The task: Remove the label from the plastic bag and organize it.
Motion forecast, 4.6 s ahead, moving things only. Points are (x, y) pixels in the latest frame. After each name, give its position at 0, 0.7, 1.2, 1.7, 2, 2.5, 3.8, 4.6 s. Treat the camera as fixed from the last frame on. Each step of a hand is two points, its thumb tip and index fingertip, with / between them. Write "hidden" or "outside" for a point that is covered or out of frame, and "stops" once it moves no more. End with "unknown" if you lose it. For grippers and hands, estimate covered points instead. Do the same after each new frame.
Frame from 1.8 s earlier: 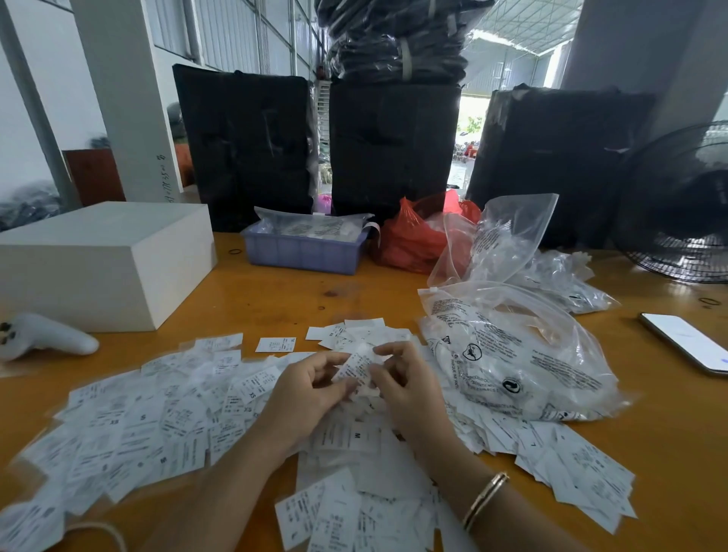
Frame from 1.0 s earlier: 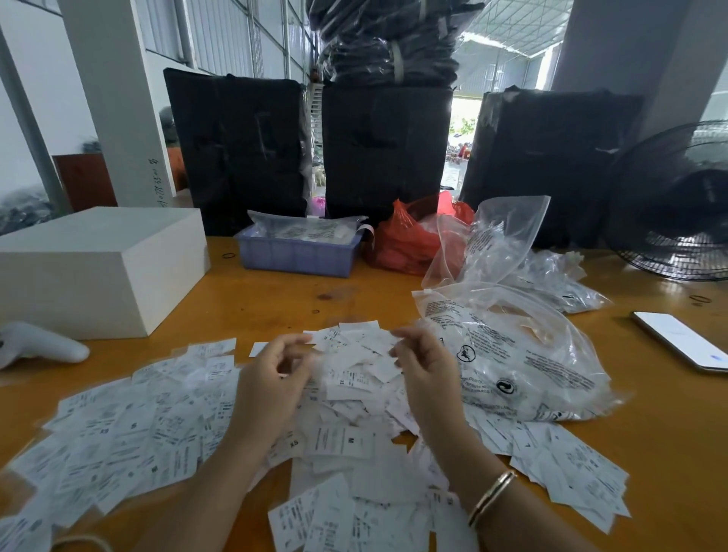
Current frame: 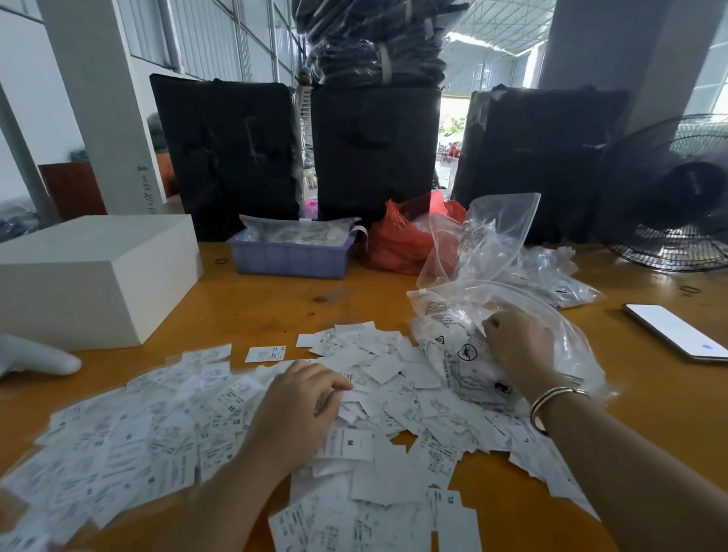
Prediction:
small clear plastic sleeve: hidden (346, 367) (343, 377) (349, 378) (346, 386) (343, 371) (356, 387) (349, 384)
white printed label: hidden hidden (369, 360) (370, 357) (352, 356) (379, 354) (382, 348) (359, 369)
left hand: (342, 388)/(355, 384) (333, 369)/(337, 366) (322, 365)/(332, 354) (339, 364)/(333, 370) (348, 379)/(343, 370) (321, 357)/(319, 358) (355, 382)/(358, 377) (342, 371)/(348, 369)
right hand: (497, 319)/(498, 341) (362, 352)/(347, 349) (379, 357)/(375, 365) (381, 357)/(355, 338) (350, 379)/(334, 363) (374, 361)/(383, 317) (378, 352)/(376, 334) (364, 365)/(349, 352)

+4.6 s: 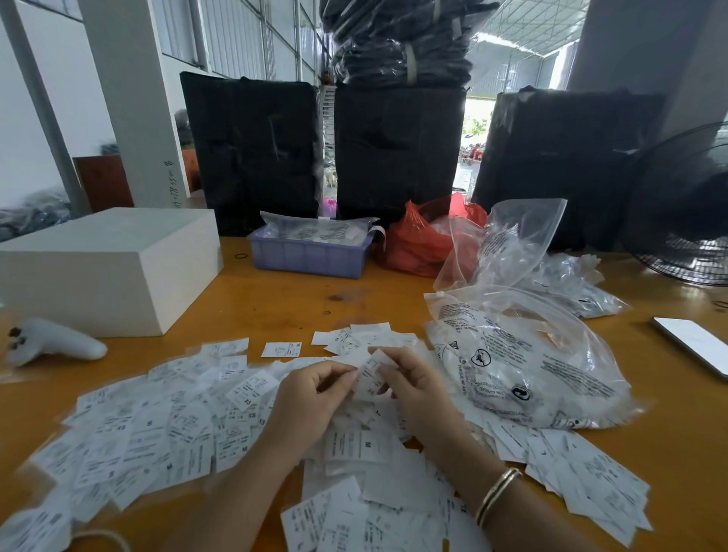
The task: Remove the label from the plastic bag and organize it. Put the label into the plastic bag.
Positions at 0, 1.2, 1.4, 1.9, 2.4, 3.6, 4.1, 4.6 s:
small clear plastic sleeve: (364, 385) (326, 377) hidden hidden hidden hidden hidden hidden
white printed label: (375, 370) (326, 377) hidden hidden hidden hidden hidden hidden
small clear plastic sleeve: hidden hidden hidden hidden (379, 332) (352, 366) (360, 364) (370, 366)
left hand: (358, 371)/(365, 370) (327, 367)/(329, 355) (331, 367)/(336, 358) (372, 395)/(385, 378) (326, 367)/(318, 386) (335, 358)/(332, 341) (341, 364)/(339, 350) (349, 360)/(350, 356)
right hand: (380, 366)/(365, 353) (518, 311)/(500, 299) (494, 345)/(505, 344) (519, 322)/(526, 345) (405, 341)/(401, 359) (383, 366)/(377, 376) (396, 362)/(402, 364) (414, 351)/(418, 318)

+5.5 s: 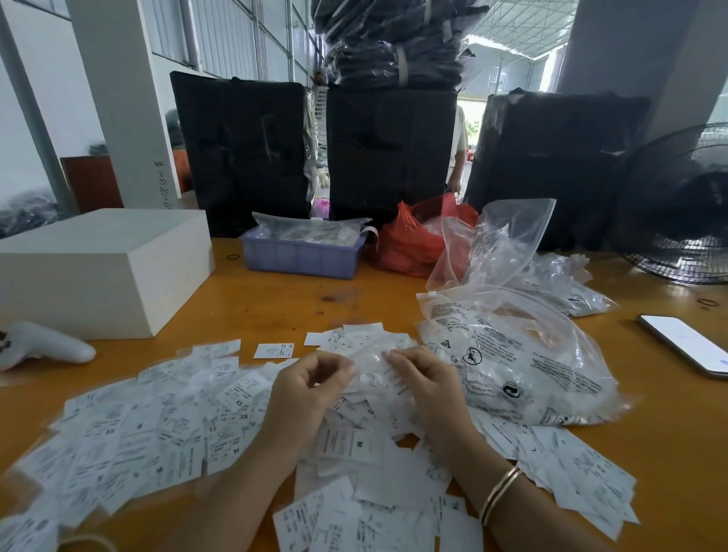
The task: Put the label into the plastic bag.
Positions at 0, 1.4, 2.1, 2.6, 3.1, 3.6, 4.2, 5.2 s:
small clear plastic sleeve: (370, 371) (372, 387) (369, 388) (367, 389) (351, 384) hidden hidden hidden
white printed label: (382, 364) (383, 361) (371, 366) (377, 371) (351, 381) hidden hidden hidden
left hand: (354, 367)/(352, 365) (372, 389)/(364, 384) (364, 386)/(359, 373) (366, 381)/(369, 375) (346, 364)/(350, 360) (286, 360)/(281, 338) (362, 402)/(375, 401) (356, 368)/(356, 373)
right hand: (383, 354)/(376, 358) (381, 363)/(391, 368) (379, 362)/(383, 362) (370, 377)/(366, 362) (362, 379)/(349, 380) (515, 302)/(499, 287) (480, 341)/(492, 353) (373, 357)/(364, 356)

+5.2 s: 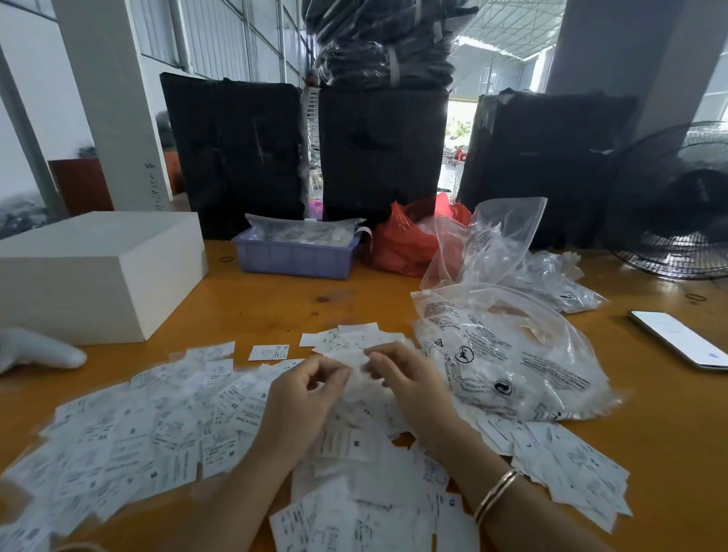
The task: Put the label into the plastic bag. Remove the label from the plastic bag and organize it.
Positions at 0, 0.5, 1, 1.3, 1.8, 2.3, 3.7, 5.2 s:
small clear plastic sleeve: (357, 372) (346, 372) (347, 373) (353, 377) (354, 380) (353, 381) (358, 394) (361, 395)
white printed label: hidden hidden (377, 374) (383, 365) (384, 353) (387, 359) (374, 386) (367, 383)
left hand: (352, 368)/(352, 373) (332, 357)/(339, 359) (337, 366)/(335, 364) (351, 375)/(350, 373) (344, 362)/(353, 362) (342, 362)/(351, 364) (351, 375)/(355, 371) (358, 384)/(358, 364)
right hand: (368, 357)/(359, 356) (370, 376)/(362, 364) (369, 383)/(357, 361) (370, 374)/(369, 331) (382, 358)/(381, 380) (380, 363)/(392, 386) (369, 390)/(386, 409) (369, 379)/(390, 397)

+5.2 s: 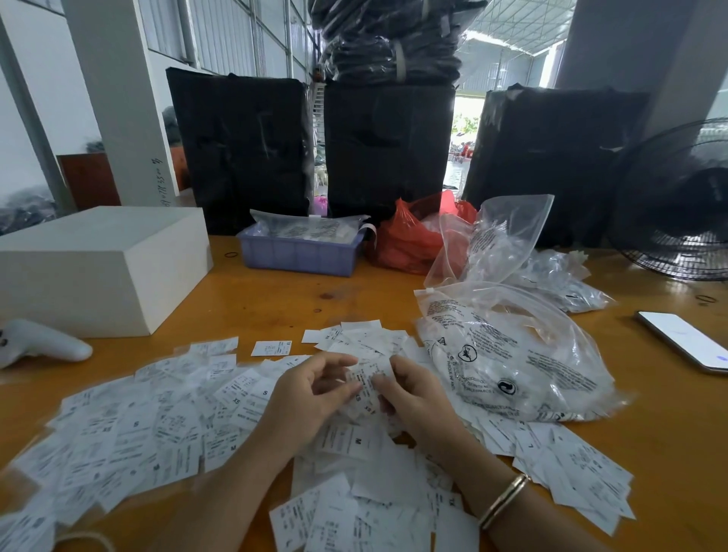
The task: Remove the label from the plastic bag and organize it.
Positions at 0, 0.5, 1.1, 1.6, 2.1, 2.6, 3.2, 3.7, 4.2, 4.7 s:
white printed label: (369, 380) (376, 385) (374, 380) (377, 374) (373, 387) (401, 347) (383, 358) (381, 364) (374, 366) (372, 376)
left hand: (360, 381)/(360, 361) (358, 380)/(365, 364) (359, 388)/(365, 361) (357, 388)/(359, 356) (356, 379)/(355, 345) (355, 373)/(357, 379) (355, 370)/(357, 377) (353, 371)/(357, 368) (349, 366)/(353, 363) (351, 365)/(355, 369)
right hand: (370, 377)/(391, 395) (379, 382)/(393, 397) (371, 376)/(387, 388) (372, 370)/(370, 371) (358, 381)/(352, 388) (389, 353)/(401, 319) (373, 366)/(379, 331) (385, 363)/(381, 382) (371, 368)/(367, 378) (372, 376)/(373, 386)

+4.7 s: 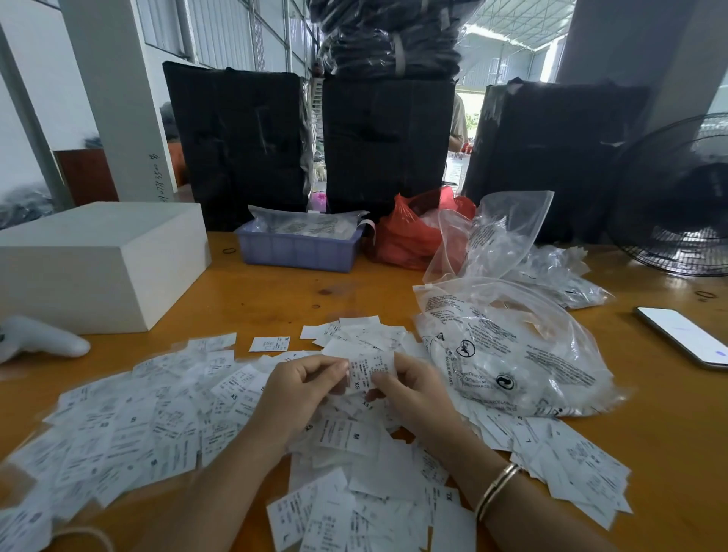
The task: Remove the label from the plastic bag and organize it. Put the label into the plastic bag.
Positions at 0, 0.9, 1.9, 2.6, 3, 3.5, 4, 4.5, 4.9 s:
white printed label: (370, 371) (354, 382) hidden hidden hidden hidden hidden hidden hidden
small clear plastic sleeve: hidden hidden hidden (441, 291) (349, 360) (344, 365) (341, 356) (346, 361) (348, 368)
white printed label: hidden hidden hidden hidden hidden hidden (382, 346) (367, 359) (373, 345)
left hand: (348, 360)/(353, 364) (355, 373)/(356, 361) (291, 363)/(284, 334) (365, 385)/(370, 373) (359, 369)/(348, 351) (338, 361)/(330, 368) (324, 356)/(333, 337) (356, 368)/(342, 347) (351, 374)/(345, 362)
right hand: (370, 371)/(371, 381) (364, 372)/(359, 371) (474, 335)/(491, 351) (448, 292)/(440, 299) (355, 359)/(351, 371) (365, 374)/(378, 375) (391, 348)/(387, 337) (363, 360)/(353, 345) (380, 350)/(379, 358)

